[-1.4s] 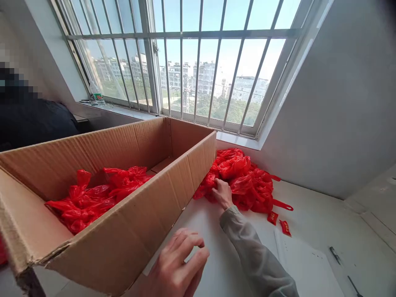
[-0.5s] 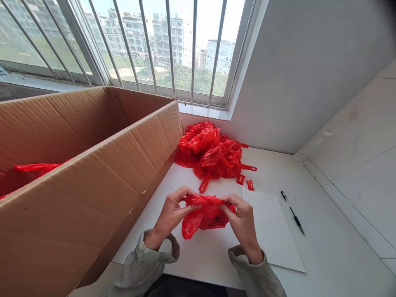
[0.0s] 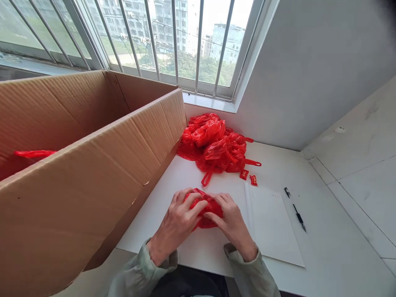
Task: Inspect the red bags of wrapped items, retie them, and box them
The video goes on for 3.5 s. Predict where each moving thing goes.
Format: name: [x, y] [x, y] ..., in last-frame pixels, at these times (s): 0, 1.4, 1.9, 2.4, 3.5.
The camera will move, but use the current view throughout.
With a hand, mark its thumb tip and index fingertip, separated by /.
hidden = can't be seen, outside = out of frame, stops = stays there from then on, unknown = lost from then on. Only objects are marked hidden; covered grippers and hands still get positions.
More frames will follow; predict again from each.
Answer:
red plastic bag of wrapped items: [205, 209] [207, 204] [204, 210] [210, 209] [195, 212]
left hand: [199, 209]/[205, 204] [166, 200]/[168, 209] [158, 209]/[166, 204] [185, 202]/[184, 180] [195, 243]/[207, 243]
right hand: [208, 212]/[206, 199] [261, 205]/[261, 201] [274, 212]/[271, 206] [280, 193]/[274, 188] [228, 198]/[218, 193]

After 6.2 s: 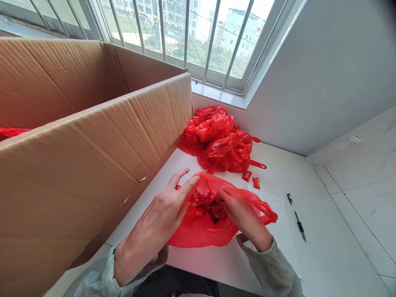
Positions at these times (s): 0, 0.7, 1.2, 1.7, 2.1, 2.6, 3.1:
red plastic bag of wrapped items: [207, 214] [198, 212] [207, 216] [208, 218] [212, 219] [222, 204] [223, 210]
left hand: [182, 195]/[200, 178] [214, 225]/[222, 227] [196, 205]/[193, 213] [186, 215]/[191, 197] [178, 200]/[179, 181] [208, 136]/[210, 158] [242, 168]/[244, 159]

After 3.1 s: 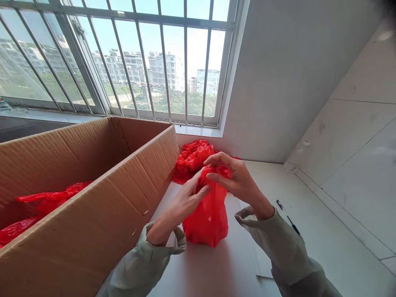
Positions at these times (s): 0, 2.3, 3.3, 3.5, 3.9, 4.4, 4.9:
red plastic bag of wrapped items: [206, 213] [211, 208] [215, 216] [215, 214] [213, 218] [215, 222] [215, 227]
right hand: [209, 174]/[206, 166] [219, 204]/[216, 202] [224, 188]/[219, 188] [229, 188]/[223, 188] [241, 203]/[239, 206] [226, 195]/[223, 198] [220, 209]/[209, 194]

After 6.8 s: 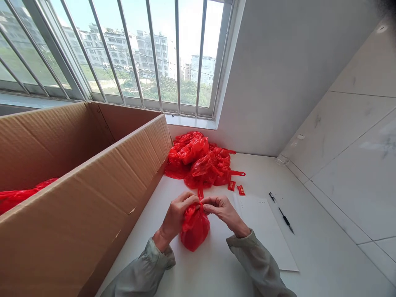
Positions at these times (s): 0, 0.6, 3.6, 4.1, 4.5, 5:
red plastic bag of wrapped items: hidden hidden [204, 212] [213, 226] [210, 216] [196, 201]
left hand: [199, 204]/[199, 208] [182, 220]/[192, 218] unknown
right hand: [201, 206]/[197, 206] [208, 218]/[190, 207] [225, 207]/[218, 212] [216, 209]/[215, 205] [223, 198]/[223, 200] [227, 203]/[226, 194]

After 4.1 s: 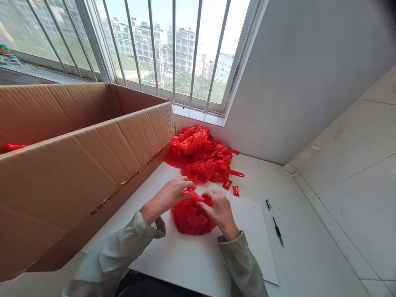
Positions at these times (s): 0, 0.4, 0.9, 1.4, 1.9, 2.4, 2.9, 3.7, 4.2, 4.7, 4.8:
red plastic bag of wrapped items: [194, 214] [193, 205] [180, 187] [188, 198] [169, 199] [178, 212] [185, 218] [197, 229] [191, 221] stops
dark red packet with gold print: hidden hidden hidden hidden hidden hidden hidden [193, 237] [176, 211] [178, 220] [178, 224]
left hand: [192, 193]/[195, 193] [180, 182]/[175, 189] [170, 186]/[160, 169] [160, 186]/[163, 186] [153, 196]/[152, 207] [152, 200]/[149, 188] [170, 222]/[162, 235] [193, 245]/[199, 226] [186, 214]/[182, 207] [186, 216]/[177, 220] [180, 210]/[171, 218]
right hand: [202, 200]/[202, 196] [211, 192]/[211, 194] [213, 197]/[216, 189] [220, 206]/[222, 203] [188, 201]/[180, 198] [195, 242]/[198, 220] [207, 220]/[208, 231] [210, 249]/[220, 220] [216, 235]/[217, 216] [190, 222]/[187, 228] [196, 220]/[192, 232]

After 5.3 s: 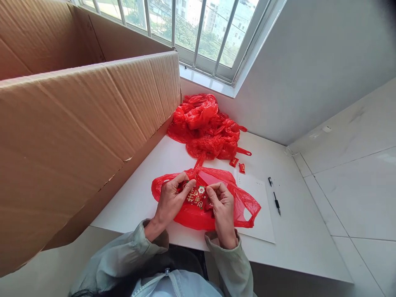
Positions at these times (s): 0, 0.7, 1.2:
dark red packet with gold print: [196, 196] [189, 184] [190, 180]
left hand: [195, 180]/[187, 191] [192, 188]/[188, 184] [189, 189]/[198, 182]
right hand: [208, 187]/[206, 193] [215, 189]/[213, 186] [231, 208]/[223, 209]

